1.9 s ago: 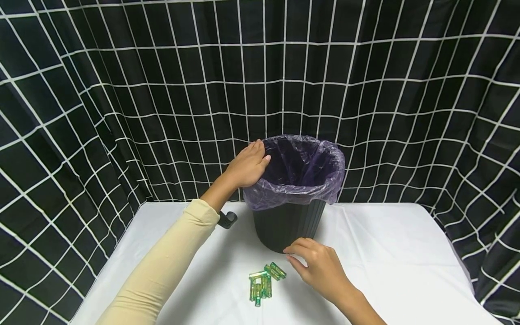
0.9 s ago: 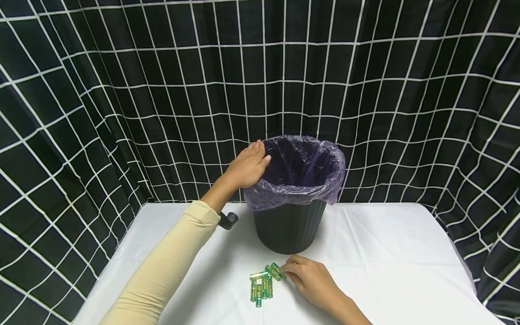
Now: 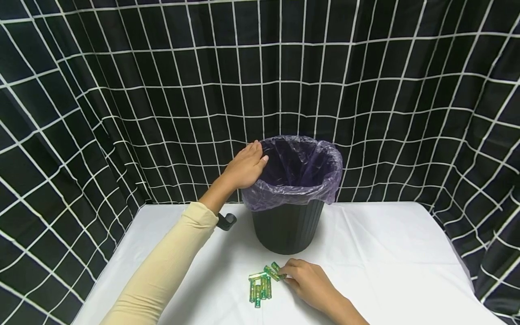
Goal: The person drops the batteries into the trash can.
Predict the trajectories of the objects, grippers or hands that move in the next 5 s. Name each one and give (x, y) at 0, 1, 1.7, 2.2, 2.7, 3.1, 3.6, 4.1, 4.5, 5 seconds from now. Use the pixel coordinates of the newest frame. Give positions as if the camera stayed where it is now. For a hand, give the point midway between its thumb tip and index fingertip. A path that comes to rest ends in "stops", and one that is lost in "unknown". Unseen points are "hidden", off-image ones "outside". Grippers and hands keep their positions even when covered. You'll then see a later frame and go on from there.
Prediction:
green and gold battery: (279, 270) (287, 275) (289, 269) (289, 262) (290, 257) (291, 246) (295, 222) (297, 203) (299, 183) (300, 164)
right hand: (292, 267) (300, 265) (302, 262) (304, 255) (305, 249) (307, 237) (312, 217) (314, 198) (317, 179) (317, 162)

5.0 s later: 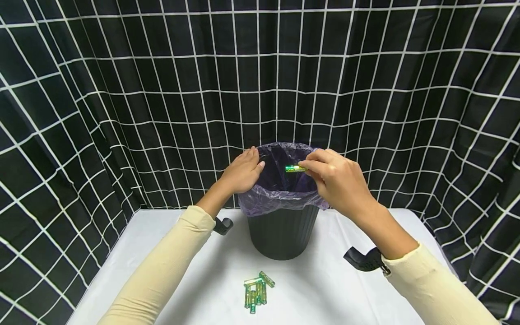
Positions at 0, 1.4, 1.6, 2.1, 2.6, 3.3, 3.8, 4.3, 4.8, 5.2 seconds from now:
right hand: (313, 167) (302, 178) (301, 181) (302, 196) (297, 218) (293, 237) (289, 251) (284, 258) (279, 262) (278, 265)

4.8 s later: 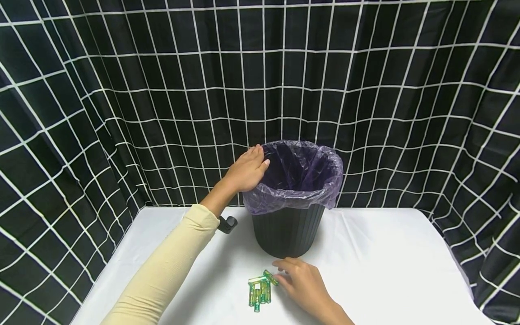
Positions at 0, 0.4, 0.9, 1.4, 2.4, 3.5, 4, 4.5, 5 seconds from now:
green and gold battery: (271, 277) (271, 277) (272, 277) (276, 279) (281, 281) (287, 260) (293, 249) (302, 234) (307, 216)
right hand: (284, 262) (283, 264) (284, 269) (290, 271) (292, 272) (300, 254) (305, 243) (313, 229) (319, 212)

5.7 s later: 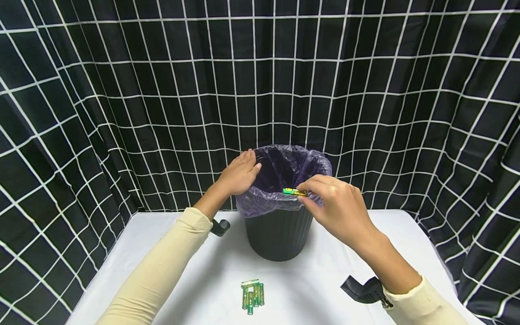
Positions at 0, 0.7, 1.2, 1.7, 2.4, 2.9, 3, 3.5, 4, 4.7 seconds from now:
green and gold battery: (295, 192) (287, 172) (287, 169) hidden hidden hidden hidden hidden hidden hidden
right hand: (307, 192) (301, 173) (300, 170) (298, 171) (298, 178) (293, 195) (292, 199) (289, 218) (287, 240) (279, 264)

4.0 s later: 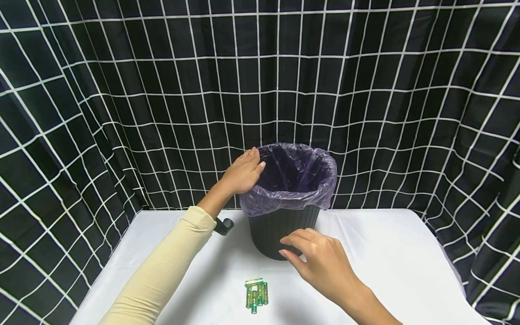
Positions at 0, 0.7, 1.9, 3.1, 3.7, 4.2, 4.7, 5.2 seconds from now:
green and gold battery: (266, 293) (266, 293) (265, 292) (268, 292) (273, 292) (273, 292) (273, 291) (276, 279)
right hand: (291, 240) (283, 263) (276, 279) (278, 285) (284, 284) (284, 284) (286, 281) (288, 270)

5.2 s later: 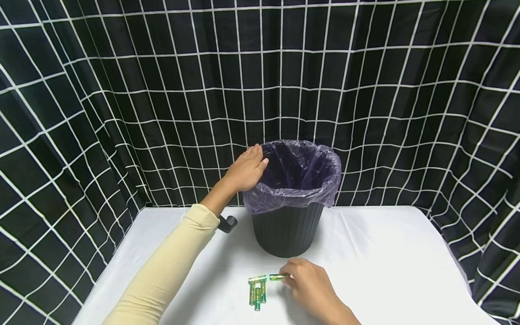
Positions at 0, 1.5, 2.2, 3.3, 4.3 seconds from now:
green and gold battery: (279, 277) (294, 226) (299, 197) (299, 174) (294, 169)
right hand: (292, 268) (306, 220) (310, 193) (312, 173) (305, 168)

